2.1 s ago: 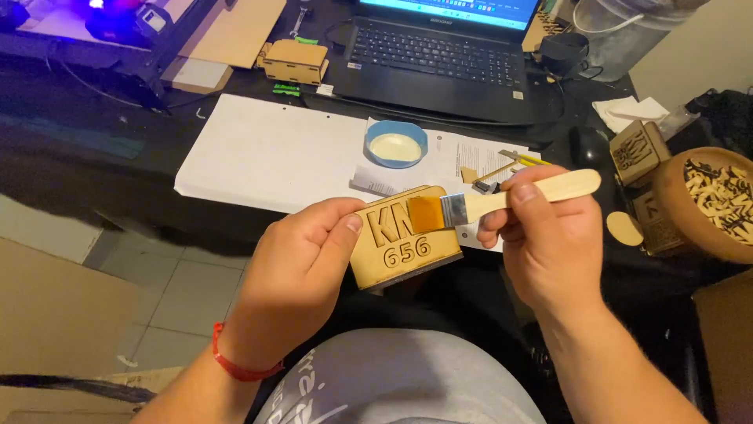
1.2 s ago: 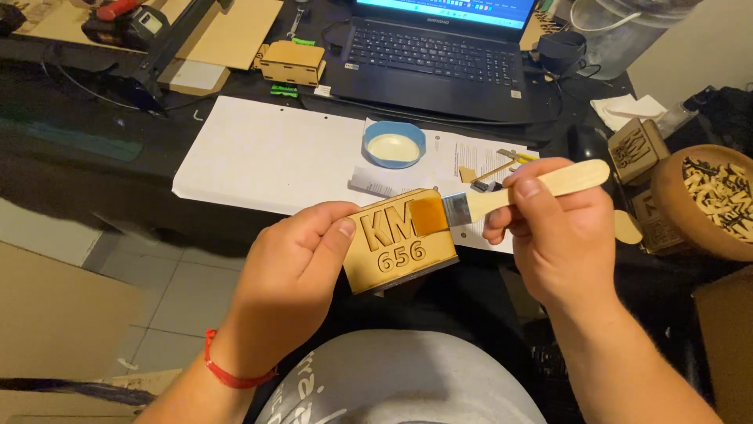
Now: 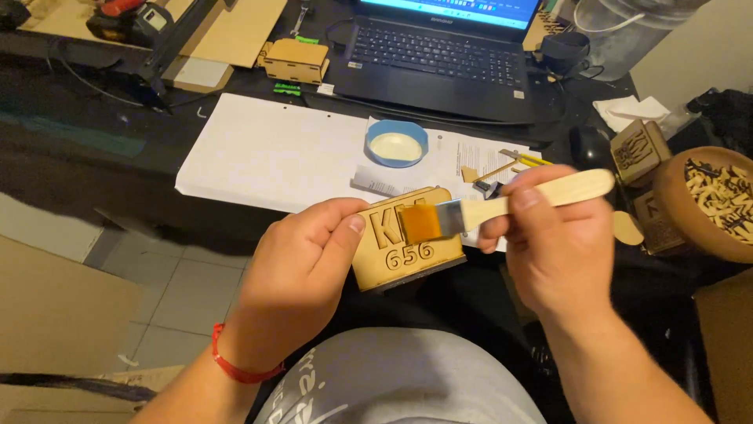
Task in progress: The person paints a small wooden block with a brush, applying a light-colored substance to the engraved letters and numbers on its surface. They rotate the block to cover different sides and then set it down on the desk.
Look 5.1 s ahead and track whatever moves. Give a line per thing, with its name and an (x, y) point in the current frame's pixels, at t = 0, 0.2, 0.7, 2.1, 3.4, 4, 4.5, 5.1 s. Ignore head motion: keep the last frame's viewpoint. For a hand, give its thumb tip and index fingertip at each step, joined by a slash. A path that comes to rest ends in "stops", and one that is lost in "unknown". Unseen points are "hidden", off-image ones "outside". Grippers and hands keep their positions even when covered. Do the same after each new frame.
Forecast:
flat paintbrush with wooden handle: (507, 205) (532, 196) (495, 209) (492, 203) (515, 229) (472, 331) (481, 332) (488, 338)
wooden KM 656 holder, number 10: (407, 240) (403, 242) (407, 241) (405, 241) (397, 238) (389, 239) (394, 243) (397, 247)
left hand: (356, 221)/(381, 219) (353, 222)/(379, 224) (359, 219)/(386, 219) (356, 220)/(384, 224) (350, 216)/(376, 216) (337, 220)/(368, 222) (343, 225)/(370, 221) (349, 228)/(376, 230)
right hand: (519, 188)/(509, 189) (544, 178)/(534, 182) (506, 189)/(497, 192) (496, 182)/(488, 193) (522, 213)/(517, 217) (492, 396)/(478, 354) (485, 397)/(475, 359) (516, 395)/(484, 356)

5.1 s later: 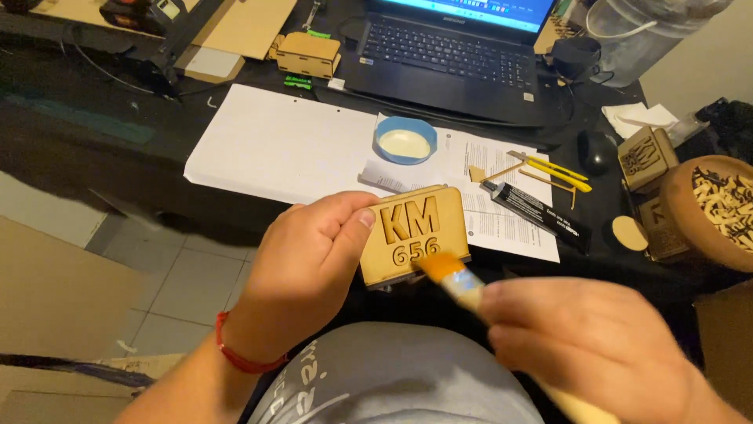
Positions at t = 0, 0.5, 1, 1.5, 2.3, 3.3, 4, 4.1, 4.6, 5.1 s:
flat paintbrush with wooden handle: (504, 326) (467, 338) (500, 333) (553, 306) (513, 294) (575, 186) (653, 257) (678, 259) (721, 225) outside
wooden KM 656 holder, number 10: (413, 236) (418, 238) (414, 240) (414, 237) (416, 233) (417, 232) (379, 203) (406, 206) (584, 220) (604, 83)
left hand: (368, 214)/(392, 219) (374, 215)/(398, 226) (370, 218)/(392, 230) (369, 216)/(389, 237) (370, 216)/(393, 217) (371, 210)/(395, 213) (334, 181)/(354, 181) (365, 178)/(380, 180) (566, 168)/(569, 189) (550, 82)/(584, 90)
right hand: (532, 380)/(499, 344) (483, 381)/(456, 347) (522, 377)/(484, 338) (545, 322)/(521, 297) (527, 327)/(489, 292) (582, 156)/(571, 169) (713, 238)/(665, 241) (683, 247)/(646, 244) (704, 227)/(652, 227) outside

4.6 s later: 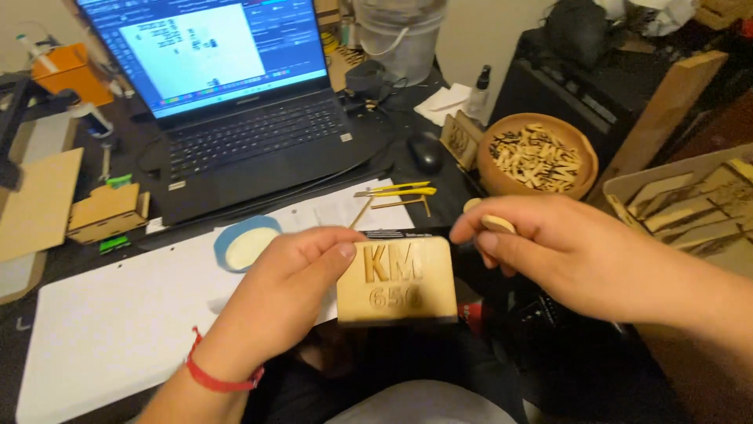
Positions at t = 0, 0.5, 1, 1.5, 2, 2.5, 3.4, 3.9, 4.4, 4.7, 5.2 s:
flat paintbrush with wooden handle: (494, 226) (609, 161) (575, 162) (516, 247) (443, 354) (351, 272) (348, 275) (343, 315) (376, 390) (431, 341) (343, 320)
wooden KM 656 holder, number 10: (397, 280) (347, 157) (313, 228) (315, 371) (243, 270) (261, 273) (263, 292) (270, 279) (258, 283) (254, 282) (263, 287)
left hand: (352, 248)/(375, 254) (297, 179)/(331, 168) (208, 263)/(250, 246) outside/(228, 421) (204, 306)/(224, 264) (224, 321)/(248, 276) (234, 327)/(253, 288) (245, 327)/(260, 286) (238, 330)/(255, 288) (235, 327)/(253, 289) (234, 336)/(255, 307)
right hand: (482, 238)/(455, 249) outside/(635, 120) (646, 189)/(642, 169) unknown

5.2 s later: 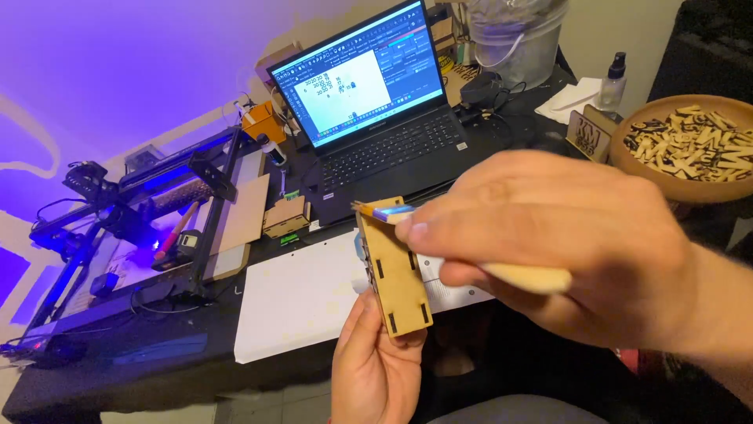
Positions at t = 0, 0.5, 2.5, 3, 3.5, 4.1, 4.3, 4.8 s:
flat paintbrush with wooden handle: (453, 245) (443, 376) hidden hidden hidden outside outside outside
wooden KM 656 holder, number 10: (394, 269) (391, 274) (275, 267) (279, 267) (275, 263) stops
left hand: (374, 300)/(388, 282) (370, 300)/(384, 286) (245, 251)/(254, 260) (240, 252)/(248, 265) (263, 279)/(266, 295) (478, 265)/(481, 269) (520, 203)/(526, 209) (576, 114)/(577, 123)
right hand: (455, 266)/(417, 232) outside/(459, 414) unknown

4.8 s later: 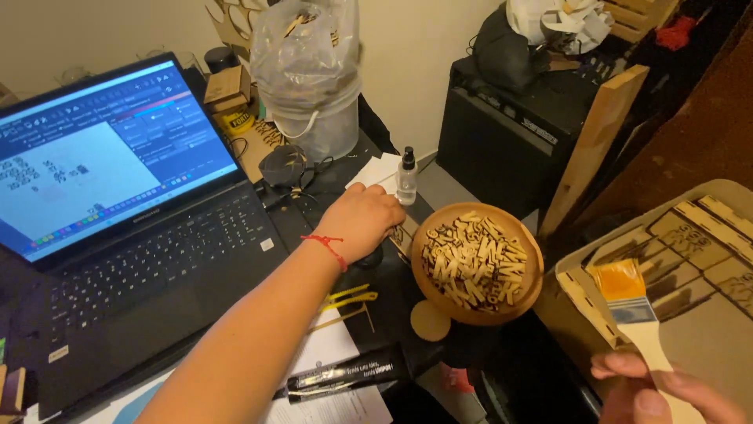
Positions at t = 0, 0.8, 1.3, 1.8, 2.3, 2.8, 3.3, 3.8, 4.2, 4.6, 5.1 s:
flat paintbrush with wooden handle: (651, 351) (533, 345) outside outside outside outside outside outside outside outside outside
wooden KM 656 holder, number 13: (400, 231) (279, 326) outside outside outside outside outside outside outside outside outside
left hand: (384, 220)/(387, 230) (220, 348)/(229, 331) outside outside outside outside outside outside outside outside outside
right hand: (642, 401)/(663, 373) (510, 369)/(481, 354) outside outside outside outside outside outside outside outside outside

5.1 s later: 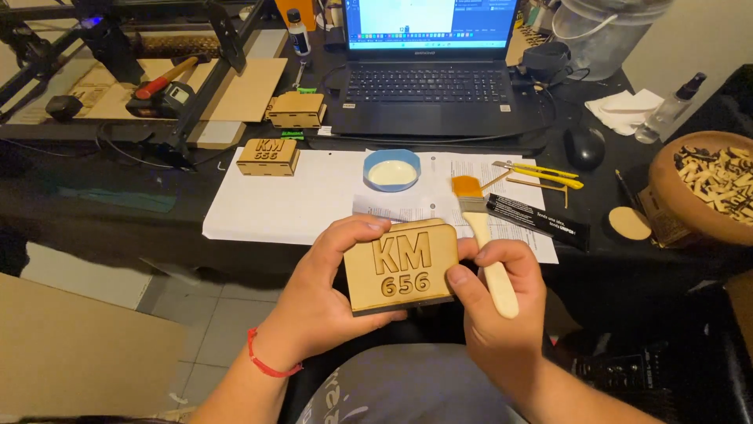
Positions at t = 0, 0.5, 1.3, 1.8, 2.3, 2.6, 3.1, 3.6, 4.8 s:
flat paintbrush with wooden handle: (486, 246) (472, 250) (485, 254) (491, 260) (493, 260) (494, 261) (494, 267) (497, 268) (495, 277)
wooden KM 656 holder, number 13: (401, 266) (412, 270) (418, 266) (418, 267) (422, 264) (422, 265) (422, 267) (423, 268) (418, 326)
left hand: (402, 316)/(382, 233) (412, 325)/(397, 236) (422, 316)/(404, 240) (421, 320)/(400, 242) (404, 289)/(399, 220) (402, 289)/(405, 234) (413, 293)/(399, 235) (412, 296)/(402, 249) (388, 278)/(405, 264)
right hand: (454, 274)/(480, 268) (454, 270)/(473, 272) (427, 288)/(471, 275) (446, 288)/(480, 282) (445, 285)/(481, 277) (443, 287)/(482, 280) (443, 291)/(480, 289) (443, 293)/(483, 290) (432, 357)/(480, 320)

